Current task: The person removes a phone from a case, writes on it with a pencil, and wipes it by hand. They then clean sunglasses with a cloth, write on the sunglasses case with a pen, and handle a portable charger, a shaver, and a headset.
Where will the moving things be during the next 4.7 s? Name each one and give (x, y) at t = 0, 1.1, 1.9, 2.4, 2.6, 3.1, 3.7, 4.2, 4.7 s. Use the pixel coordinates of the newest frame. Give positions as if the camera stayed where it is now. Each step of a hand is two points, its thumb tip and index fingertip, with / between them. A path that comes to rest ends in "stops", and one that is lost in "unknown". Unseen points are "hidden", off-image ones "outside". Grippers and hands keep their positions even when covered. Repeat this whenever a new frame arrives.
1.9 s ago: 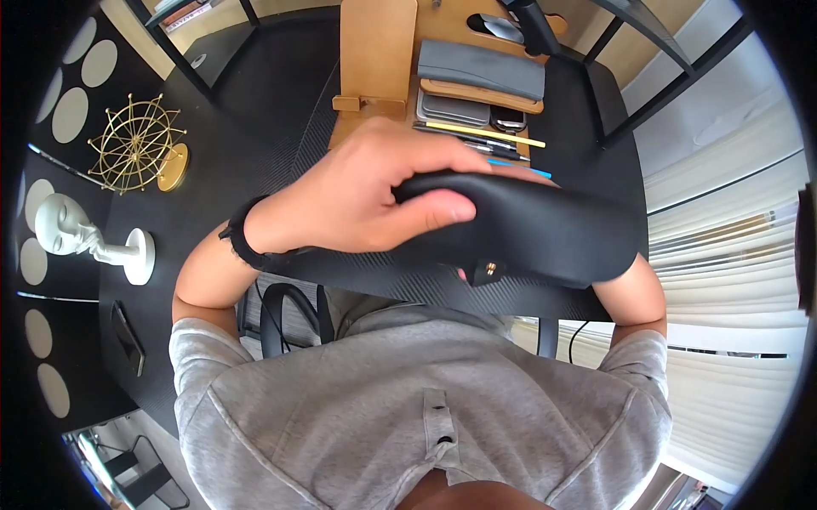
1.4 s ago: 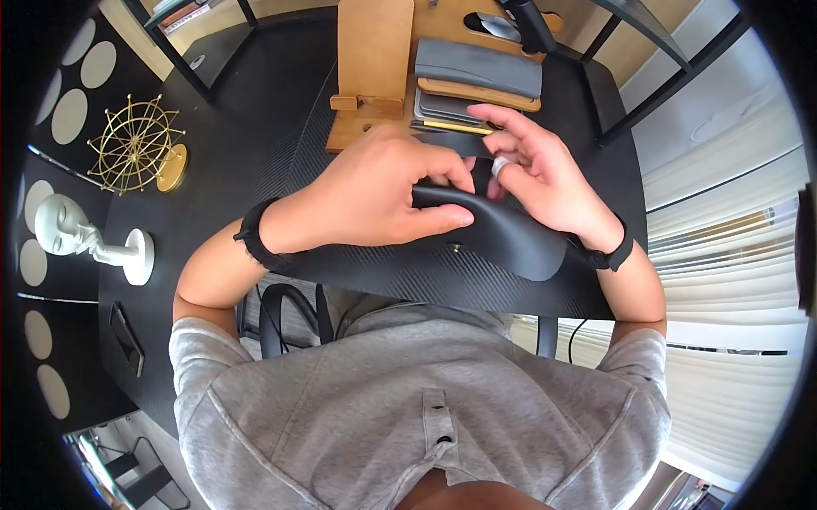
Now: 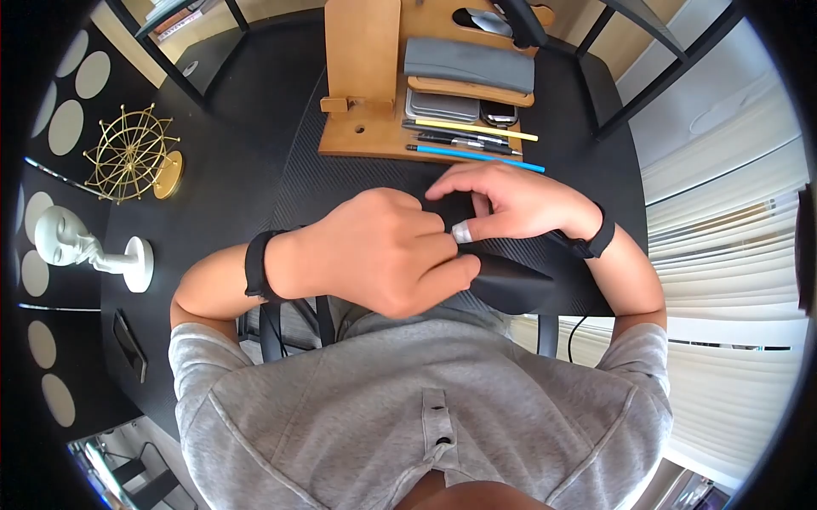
black leather case with strap: (470, 261) (466, 272) (443, 141) (439, 124) (433, 120) (439, 119) (398, 58) (306, 20) (319, 47)
left hand: (447, 275)/(458, 259) (452, 268)/(455, 249) (409, 105)/(417, 105) (402, 92)/(411, 95) (397, 84)/(407, 87) (408, 96)/(415, 90) (339, 42)/(350, 17) outside (299, 27)/outside
right hand: (461, 236)/(434, 198) (466, 148)/(447, 133) (468, 181)/(454, 158) (473, 169)/(465, 152) (469, 173)/(457, 149) (480, 162)/(465, 140) (483, 141)/(493, 83) (496, 123)/(502, 61) (497, 131)/(496, 84)

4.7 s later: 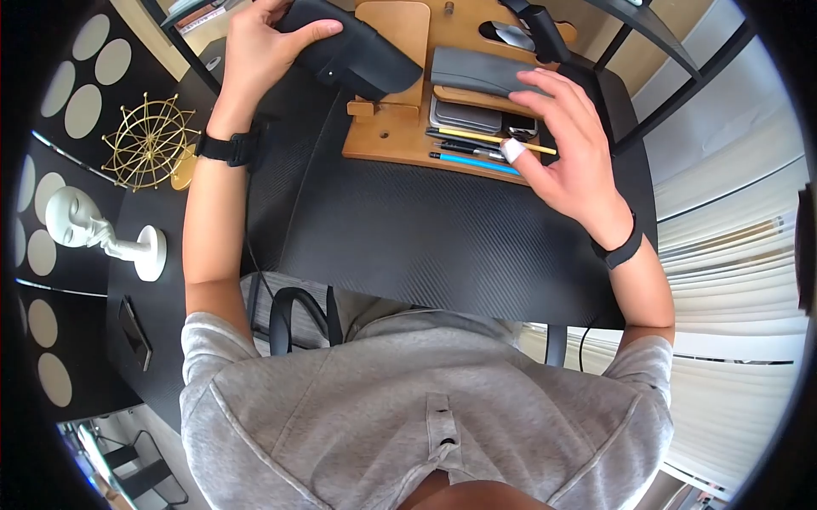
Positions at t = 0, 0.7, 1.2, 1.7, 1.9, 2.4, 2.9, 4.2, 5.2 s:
black leather case with strap: (351, 51) (368, 42) (386, 48) (392, 48) stops
bunch of pens and pencils: (486, 149) (486, 149) (486, 149) (484, 149) (486, 147) (486, 150) (532, 167) (587, 167) (568, 163)
left hand: (332, 30)/outside (339, 32)/outside (397, 75)/(369, 6) (393, 89)/(386, 19) (399, 87)/(393, 25) unknown
right hand: (518, 142)/(520, 97) (520, 141)/(523, 101) (516, 143)/(519, 110) (515, 174)/(514, 154) (514, 173)/(511, 151) (514, 170)/(504, 143) (557, 177)/(557, 171) (580, 158)/(605, 169) (563, 169)/(564, 135)

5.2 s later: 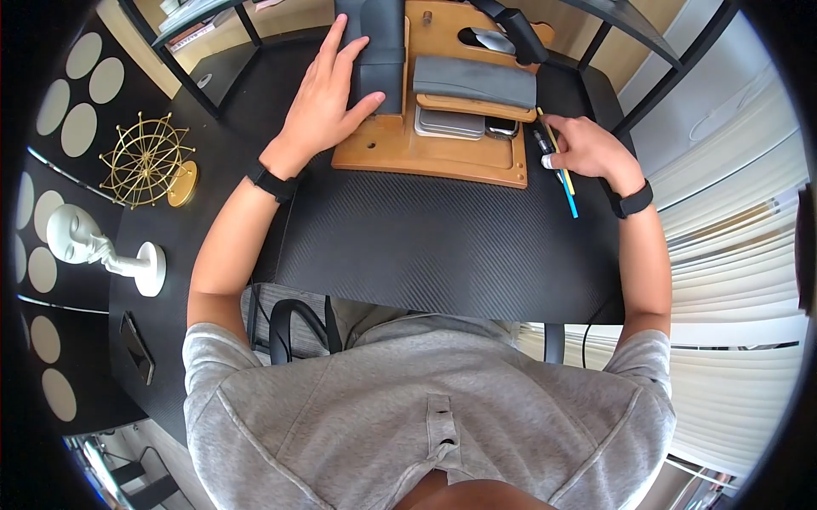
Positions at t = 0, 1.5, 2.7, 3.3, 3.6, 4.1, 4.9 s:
bunch of pens and pencils: (555, 159) (541, 157) (538, 143) stops
grey folding sunglasses case: (475, 80) (475, 80) (477, 86) (455, 194) (451, 209) (451, 214) (450, 200)
right hand: (551, 166)/(550, 132) (549, 187)/(541, 137) (510, 119)/(508, 74) (503, 219)/(491, 168) (506, 235)/(483, 187) (508, 183)/(507, 159) (492, 232)/(497, 165)

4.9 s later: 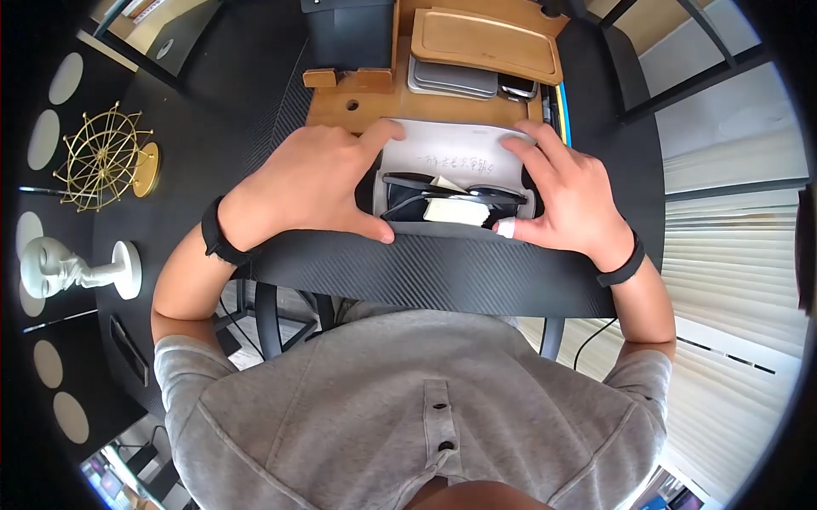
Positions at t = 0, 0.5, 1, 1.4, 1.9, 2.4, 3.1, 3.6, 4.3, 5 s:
black sunglasses: (454, 199) (454, 199) (453, 193) (463, 188) (459, 174) (466, 174) (475, 179) (478, 155) (482, 151) (482, 158)
pale yellow cleaning cloth: (456, 207) (456, 207) (456, 207) (465, 190) (459, 178) (469, 170) (464, 175) (469, 158) (461, 151) (456, 161)
left hand: (383, 236)/(394, 133) (386, 238)/(392, 134) (388, 229)/(402, 138) (399, 188)/(409, 147) (402, 157)/(400, 137) (410, 154)/(387, 145) (411, 211)/(408, 168) (411, 191)/(391, 167) (420, 218)/(401, 180) (423, 233)/(401, 187)
right hand: (501, 221)/(512, 143) (502, 211)/(511, 176) (515, 202)/(514, 186) (527, 189)/(531, 170) (546, 166)/(553, 150) (488, 242)/(487, 211) (474, 278)/(440, 226) (489, 234)/(468, 205) (472, 249)/(447, 195) (468, 247)/(443, 201)

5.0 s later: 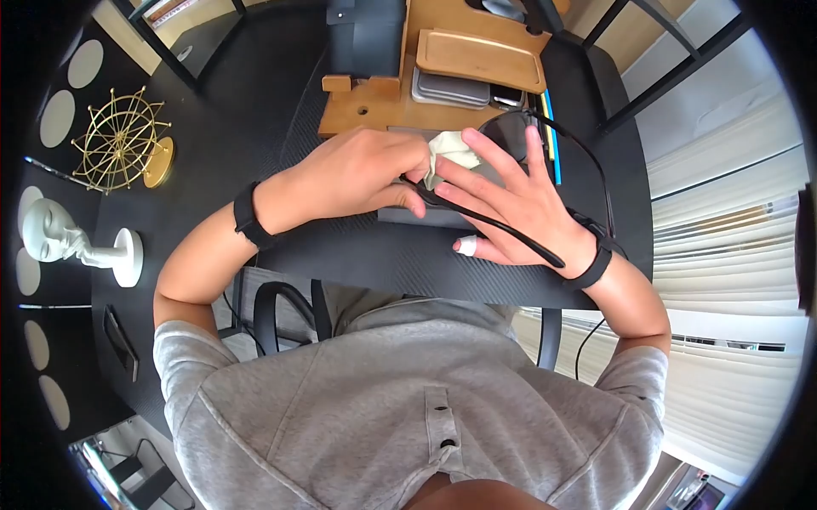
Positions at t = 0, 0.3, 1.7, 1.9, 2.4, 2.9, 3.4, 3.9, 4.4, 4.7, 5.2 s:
black sunglasses: (475, 153) (478, 154) (485, 171) (489, 168) (490, 162) (490, 161) (485, 157) (481, 157) (467, 128) (472, 130) (481, 158)
pale yellow cleaning cloth: (452, 153) (450, 180) (476, 171) (480, 170) (452, 158) (453, 160) (462, 146) (472, 176) (497, 132) (496, 110) (513, 152)
left hand: (422, 217)/(404, 173) (420, 214)/(404, 173) (432, 232)/(411, 181) (435, 218)/(416, 173) (423, 195)/(425, 176) (418, 185)/(421, 176) (417, 190)/(420, 175) (420, 185)/(414, 166) (409, 165)/(403, 152) (412, 176)/(406, 165) (399, 184)/(403, 176)
right hand: (464, 235)/(440, 188) (467, 249)/(443, 205) (486, 207)/(471, 195) (489, 205)/(477, 195) (466, 217)/(444, 196) (466, 238)/(453, 205) (467, 236)/(462, 192) (486, 210)/(476, 204) (514, 184)/(501, 146) (507, 191)/(496, 130) (520, 179)/(509, 159)

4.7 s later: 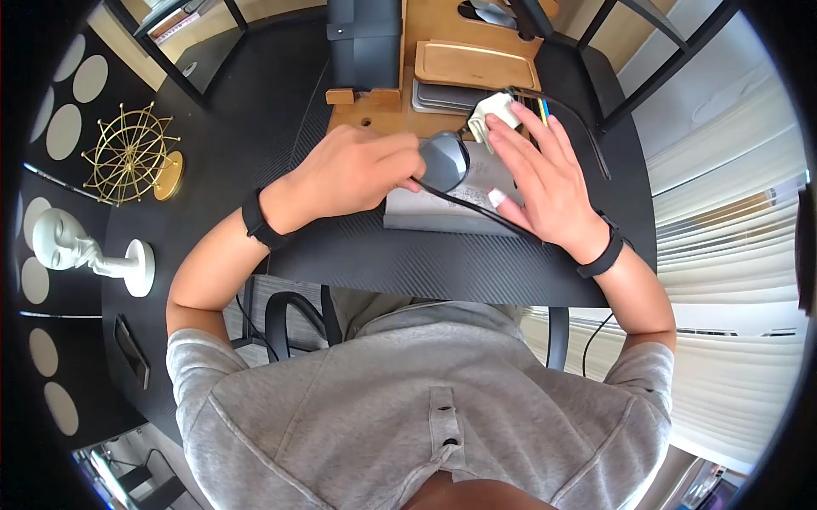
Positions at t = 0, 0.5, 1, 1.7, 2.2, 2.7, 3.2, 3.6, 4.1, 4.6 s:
black sunglasses: (468, 136) (478, 163) (468, 117) (471, 137) (467, 136) (471, 144) (471, 143) (468, 139) (468, 140) (463, 102)
pale yellow cleaning cloth: (492, 116) (509, 155) (518, 111) (510, 118) (506, 123) (501, 129) (499, 149) (501, 138) (511, 143) (537, 138)
left hand: (413, 183)/(407, 173) (401, 191)/(404, 183) (392, 155)/(395, 160) (388, 148)/(398, 162) (387, 147)/(396, 163) (401, 159)/(400, 169) (413, 160)/(401, 160) (414, 163)/(398, 154) (413, 166)/(397, 152) (388, 108)/(383, 110)
right hand: (506, 194)/(491, 135) (518, 182)/(504, 162) (510, 174)/(525, 126) (507, 182)/(520, 146) (502, 186)/(516, 152) (503, 192)/(512, 158) (502, 203)/(504, 160) (508, 193)/(506, 155) (518, 179)/(508, 152) (539, 162)/(532, 150)

